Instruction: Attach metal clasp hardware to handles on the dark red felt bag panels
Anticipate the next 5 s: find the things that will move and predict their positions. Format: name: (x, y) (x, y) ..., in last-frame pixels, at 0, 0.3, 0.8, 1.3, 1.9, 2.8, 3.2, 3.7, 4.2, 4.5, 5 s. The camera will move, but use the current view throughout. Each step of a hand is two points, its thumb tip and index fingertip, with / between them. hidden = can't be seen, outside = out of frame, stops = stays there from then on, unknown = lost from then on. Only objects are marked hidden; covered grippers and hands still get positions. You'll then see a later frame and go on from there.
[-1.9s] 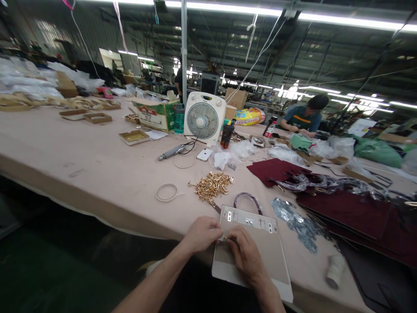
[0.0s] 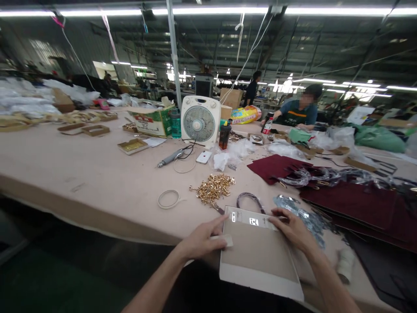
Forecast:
wide beige tape strip: (225, 243) (224, 243) hidden hidden (190, 264) (195, 258) (194, 259) (193, 259) (190, 263) (188, 264) (187, 265)
left hand: (226, 246)/(229, 218) (219, 248)/(229, 218) (219, 247)/(230, 228) (223, 241)/(225, 245) (218, 236)/(220, 242) (224, 232)/(224, 238) (226, 232)/(225, 238) (221, 230)/(222, 239) (224, 240)/(228, 223) (219, 249)/(223, 212) (217, 244)/(226, 230)
right hand: (271, 218)/(272, 215) (240, 234)/(236, 228) (225, 241)/(221, 243) (226, 240)/(223, 238) (227, 240)/(224, 245) (257, 217)/(257, 221) (254, 216)/(253, 219) (254, 216)/(253, 210) (257, 216)/(255, 210) (237, 233)/(232, 226) (223, 239)/(219, 241)

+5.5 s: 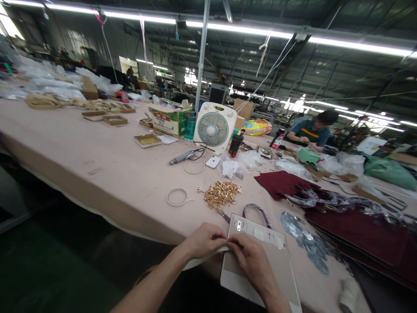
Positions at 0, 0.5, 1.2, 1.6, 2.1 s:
right hand: (230, 243)/(227, 246) (231, 242)/(227, 246) (236, 256)/(231, 257) (251, 236)/(248, 237) (242, 220)/(241, 224)

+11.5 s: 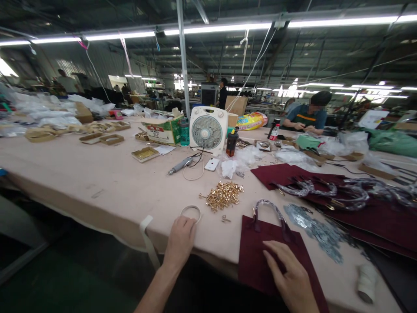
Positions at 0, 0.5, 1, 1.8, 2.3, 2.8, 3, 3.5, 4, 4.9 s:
thin tape roll: (190, 216) (209, 239) (209, 239) (208, 234) (206, 234) (204, 233) (202, 228) (182, 209) stops
small gold metal clasp: (225, 219) (225, 219) (225, 219) (225, 219) (225, 219) (225, 219) (225, 219) (225, 219) (232, 222) (245, 227)
left hand: (194, 225)/(198, 223) (212, 254)/(219, 250) (212, 253)/(219, 249) (219, 244)/(227, 242) (222, 239)/(223, 243) (223, 237)/(223, 242) (219, 230)/(220, 234) (193, 213)/(200, 202) (228, 222)/(233, 216) (245, 232)/(249, 229)
right hand: (269, 255)/(264, 245) (231, 249)/(226, 233) (224, 243)/(222, 240) (226, 244)/(223, 245) (227, 241)/(225, 243) (228, 241)/(225, 246) (235, 236)/(233, 241) (252, 223)/(251, 225) (254, 224)/(252, 225) (249, 229)/(250, 235)

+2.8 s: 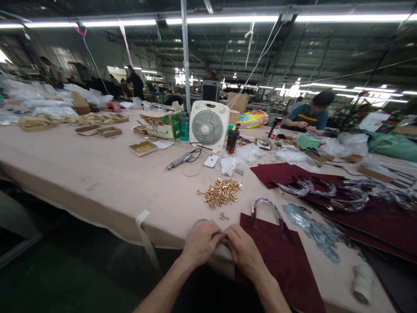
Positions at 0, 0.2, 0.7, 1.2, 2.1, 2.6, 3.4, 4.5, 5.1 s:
thin tape roll: (202, 230) (200, 225) (179, 205) stops
small gold metal clasp: (223, 217) (223, 217) (223, 217) (230, 220) (243, 225) (242, 227) (240, 224) (245, 231) (244, 228)
left hand: (221, 234)/(221, 239) (217, 227)/(217, 231) (191, 209)/(198, 198) (227, 219)/(232, 214) (243, 230)/(247, 227) (244, 231)/(247, 229) (239, 228)/(242, 221) (244, 243)/(245, 224) (243, 230)/(244, 224)
right hand: (226, 239)/(223, 243) (234, 234)/(231, 238) (252, 222)/(250, 223) (253, 222)/(251, 223) (248, 228)/(248, 233) (245, 230)/(245, 231) (244, 227)/(242, 224) (250, 225)/(249, 233) (248, 229)/(246, 228)

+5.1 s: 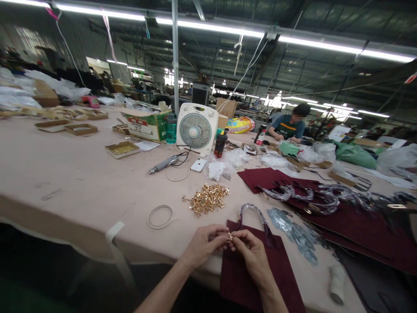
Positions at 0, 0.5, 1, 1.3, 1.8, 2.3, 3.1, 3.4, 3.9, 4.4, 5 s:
small gold metal clasp: (230, 237) (228, 238) (228, 235) (228, 235) (227, 239) (228, 238) (231, 241) (234, 241) (270, 239) (271, 241) (279, 242)
left hand: (229, 241)/(230, 234) (229, 243)/(233, 233) (226, 237)/(232, 230) (228, 241)/(233, 234) (228, 240)/(232, 237) (227, 239)/(231, 235) (228, 242)/(234, 237) (229, 242)/(234, 233) (227, 235)/(224, 219) (252, 225)/(258, 236) (245, 229)/(260, 242)
right hand: (234, 239)/(232, 237) (229, 240)/(228, 238) (231, 239)/(229, 236) (232, 240)/(231, 240) (233, 244)/(230, 245) (235, 239)/(233, 236) (241, 232)/(228, 233) (233, 244)/(231, 237) (274, 241)/(269, 235) (276, 246)/(269, 234) (283, 250)/(279, 242)

